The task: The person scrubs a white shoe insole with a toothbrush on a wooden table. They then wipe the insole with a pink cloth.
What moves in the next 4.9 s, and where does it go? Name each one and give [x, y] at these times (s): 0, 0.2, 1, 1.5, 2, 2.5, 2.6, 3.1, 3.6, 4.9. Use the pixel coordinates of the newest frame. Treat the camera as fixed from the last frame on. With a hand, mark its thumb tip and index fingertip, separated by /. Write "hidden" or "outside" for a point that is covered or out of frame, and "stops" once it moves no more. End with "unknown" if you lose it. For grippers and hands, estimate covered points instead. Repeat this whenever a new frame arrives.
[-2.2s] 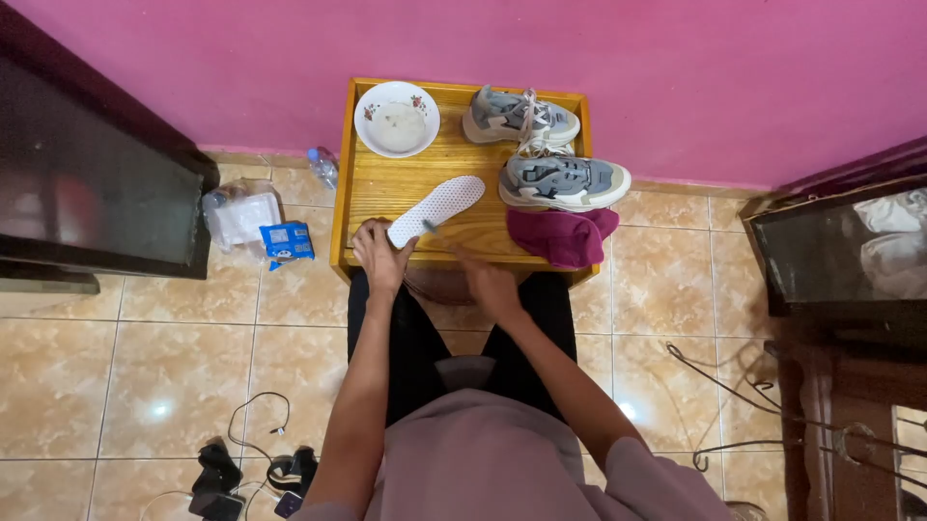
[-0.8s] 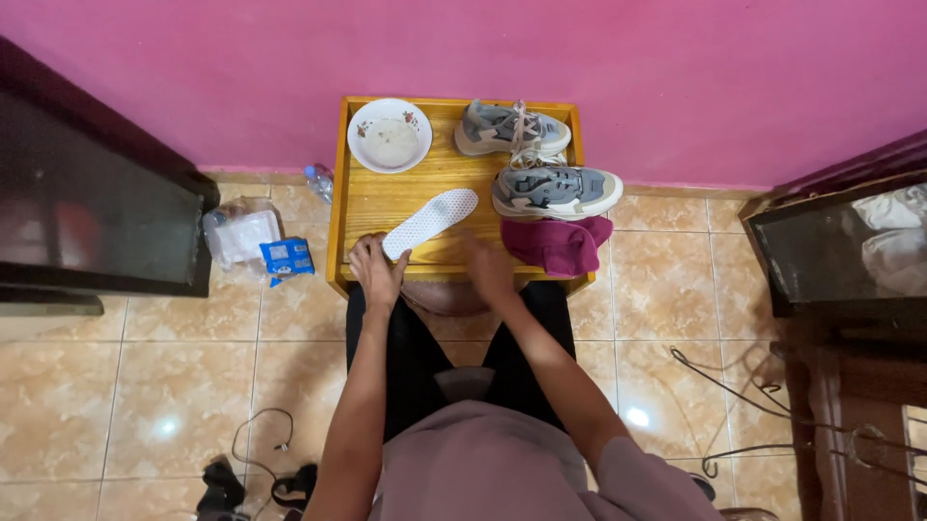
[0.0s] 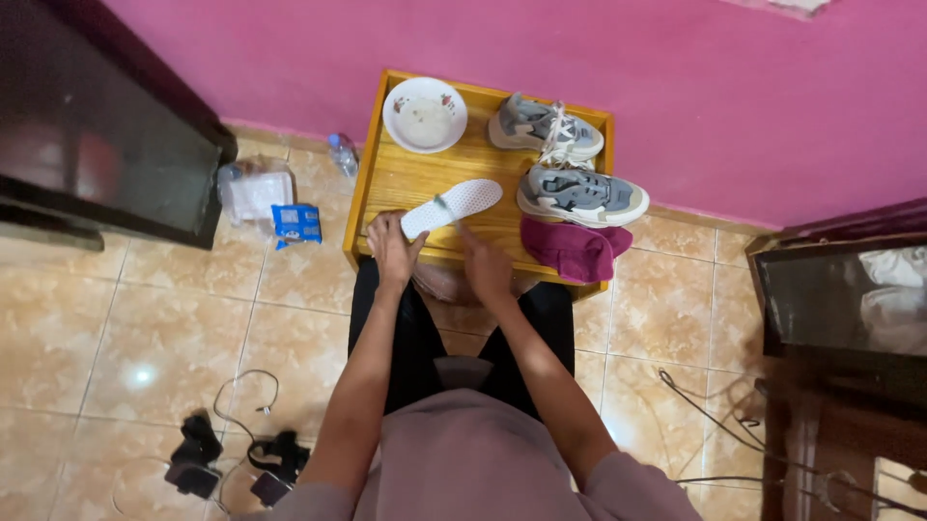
toothbrush: [455, 219] [427, 250] [471, 235] [448, 249] [509, 210] [478, 222] [512, 207] [473, 213] [448, 231] [464, 236]
right hand: [461, 252]/[452, 233] [431, 267]/[422, 254] [485, 264]/[478, 241] [471, 276]/[450, 254] [519, 238]/[511, 233] [489, 246]/[479, 225] [517, 234]/[513, 217] [478, 235]/[475, 230] [461, 254]/[452, 244] [479, 265]/[468, 237]

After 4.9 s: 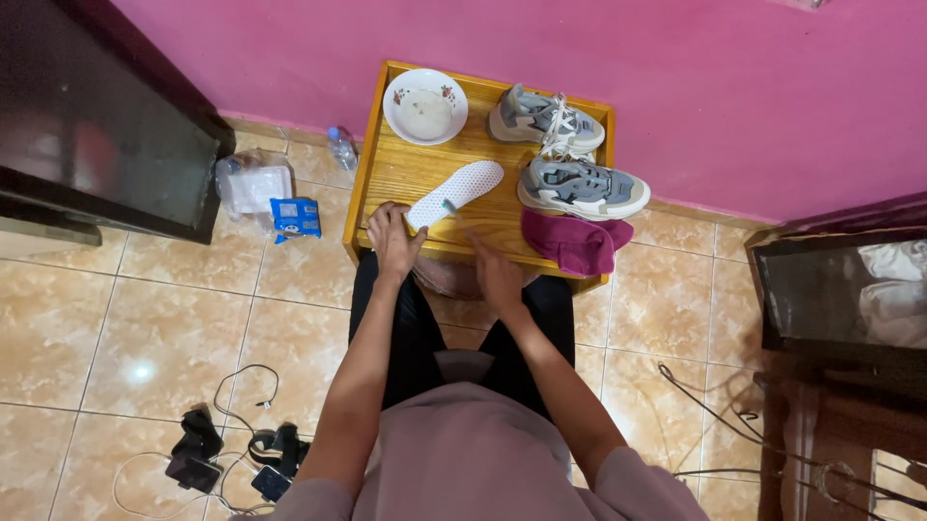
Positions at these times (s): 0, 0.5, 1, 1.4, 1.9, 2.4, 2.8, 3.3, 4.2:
toothbrush: [465, 226] [442, 239] [452, 230] [463, 233] [468, 221] [489, 203] [471, 212] [481, 193] [490, 193]
right hand: [480, 255]/[469, 227] [462, 273]/[445, 242] [468, 260]/[455, 238] [471, 254]/[461, 238] [479, 247]/[469, 225] [497, 228]/[489, 209] [486, 234]/[474, 211] [498, 217]/[487, 196] [500, 219]/[492, 197]

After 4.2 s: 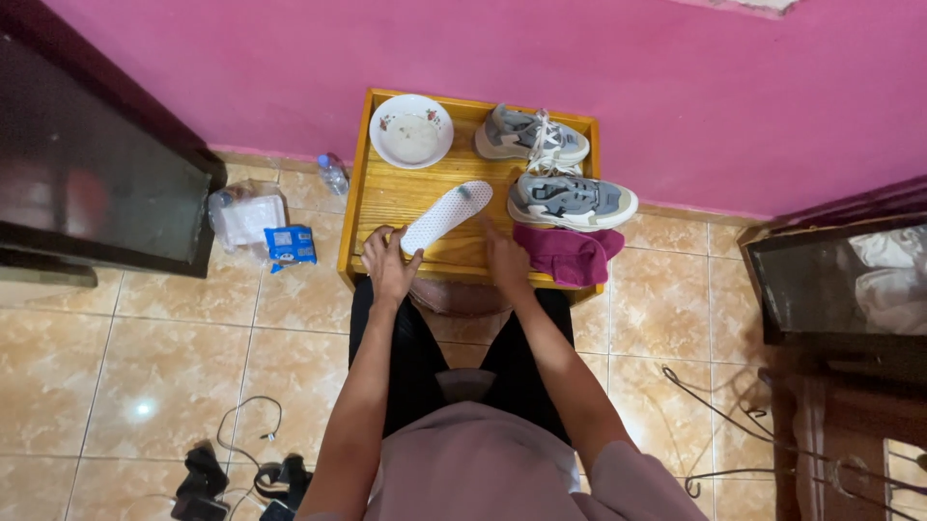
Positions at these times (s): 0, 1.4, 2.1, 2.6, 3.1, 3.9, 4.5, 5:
toothbrush: [479, 213] [429, 262] [427, 257] [431, 254] [428, 253] [423, 250] [429, 258] [473, 232]
left hand: [419, 252]/[405, 229] [418, 252]/[400, 226] [410, 252]/[388, 216] [410, 251]/[393, 218] [412, 252]/[395, 219] [411, 251]/[392, 217] [411, 251]/[398, 220] [411, 248]/[402, 225]
right hand: [492, 238]/[481, 216] [448, 286]/[430, 261] [442, 282]/[424, 255] [456, 279]/[436, 256] [445, 275]/[427, 252] [443, 277]/[427, 255] [451, 285]/[434, 264] [485, 254]/[478, 237]

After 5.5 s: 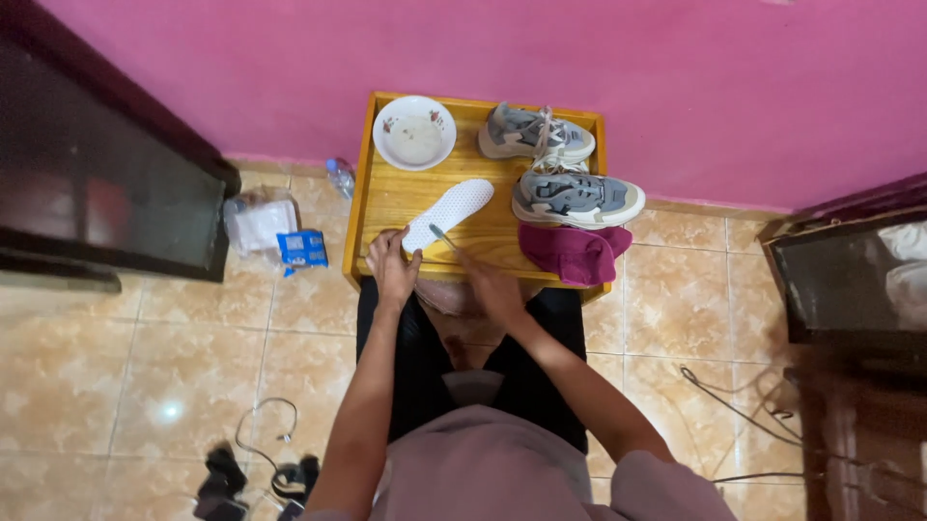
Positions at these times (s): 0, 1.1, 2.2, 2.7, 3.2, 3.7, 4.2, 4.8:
toothbrush: [455, 247] [491, 231] [457, 248] [497, 239] [442, 265] [446, 254] [434, 262] [463, 231]
right hand: [469, 273]/[455, 256] [502, 252]/[493, 236] [468, 272]/[457, 254] [509, 270]/[506, 244] [464, 295]/[448, 268] [462, 284]/[450, 258] [453, 284]/[440, 274] [477, 250]/[465, 232]

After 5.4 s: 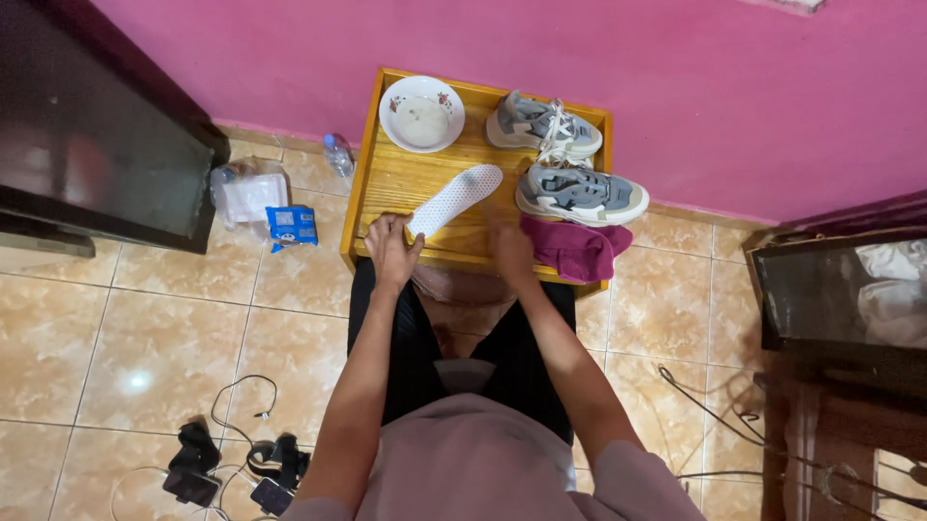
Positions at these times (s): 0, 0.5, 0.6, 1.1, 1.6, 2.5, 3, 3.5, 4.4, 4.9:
toothbrush: [487, 203] [466, 238] [447, 246] [517, 197] [441, 234] [449, 251] [472, 232] [459, 225] [462, 219] [488, 205]
right hand: [496, 234]/[491, 233] [469, 258]/[468, 256] [468, 272]/[458, 268] [522, 221]/[516, 219] [438, 265]/[438, 233] [459, 257]/[462, 287] [487, 260]/[474, 235] [484, 248]/[466, 232] [472, 247]/[463, 231] [501, 233]/[491, 215]

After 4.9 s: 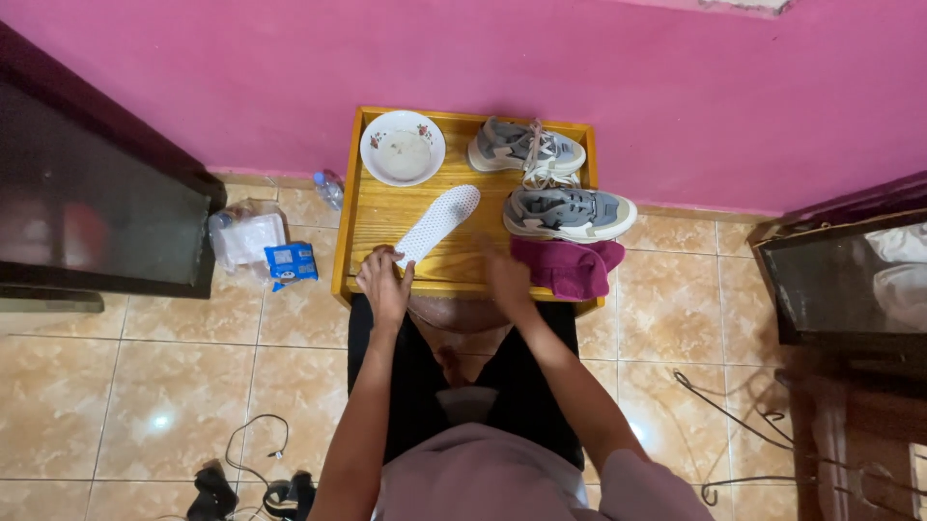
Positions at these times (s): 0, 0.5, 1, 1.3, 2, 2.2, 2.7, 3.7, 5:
white shoe insole: [437, 223] [440, 225] [441, 229] [440, 232] [447, 251] [445, 249] [448, 244] [440, 231] [449, 247]
toothbrush: [477, 233] [464, 232] [468, 223] [474, 228] [521, 320] [512, 319] [433, 287] [424, 274] [475, 270]
left hand: [413, 261]/[401, 261] [413, 261]/[403, 262] [413, 267]/[403, 265] [411, 269]/[401, 265] [410, 280]/[417, 265] [410, 280]/[413, 265] [405, 271]/[401, 259] [403, 274]/[388, 244] [406, 270]/[408, 260]
right hand: [492, 260]/[481, 243] [467, 248]/[471, 226] [474, 242]/[468, 228] [479, 250]/[473, 233] [528, 345]/[529, 319] [520, 348]/[520, 323] [456, 309]/[442, 292] [438, 296]/[425, 275] [485, 295]/[476, 270]

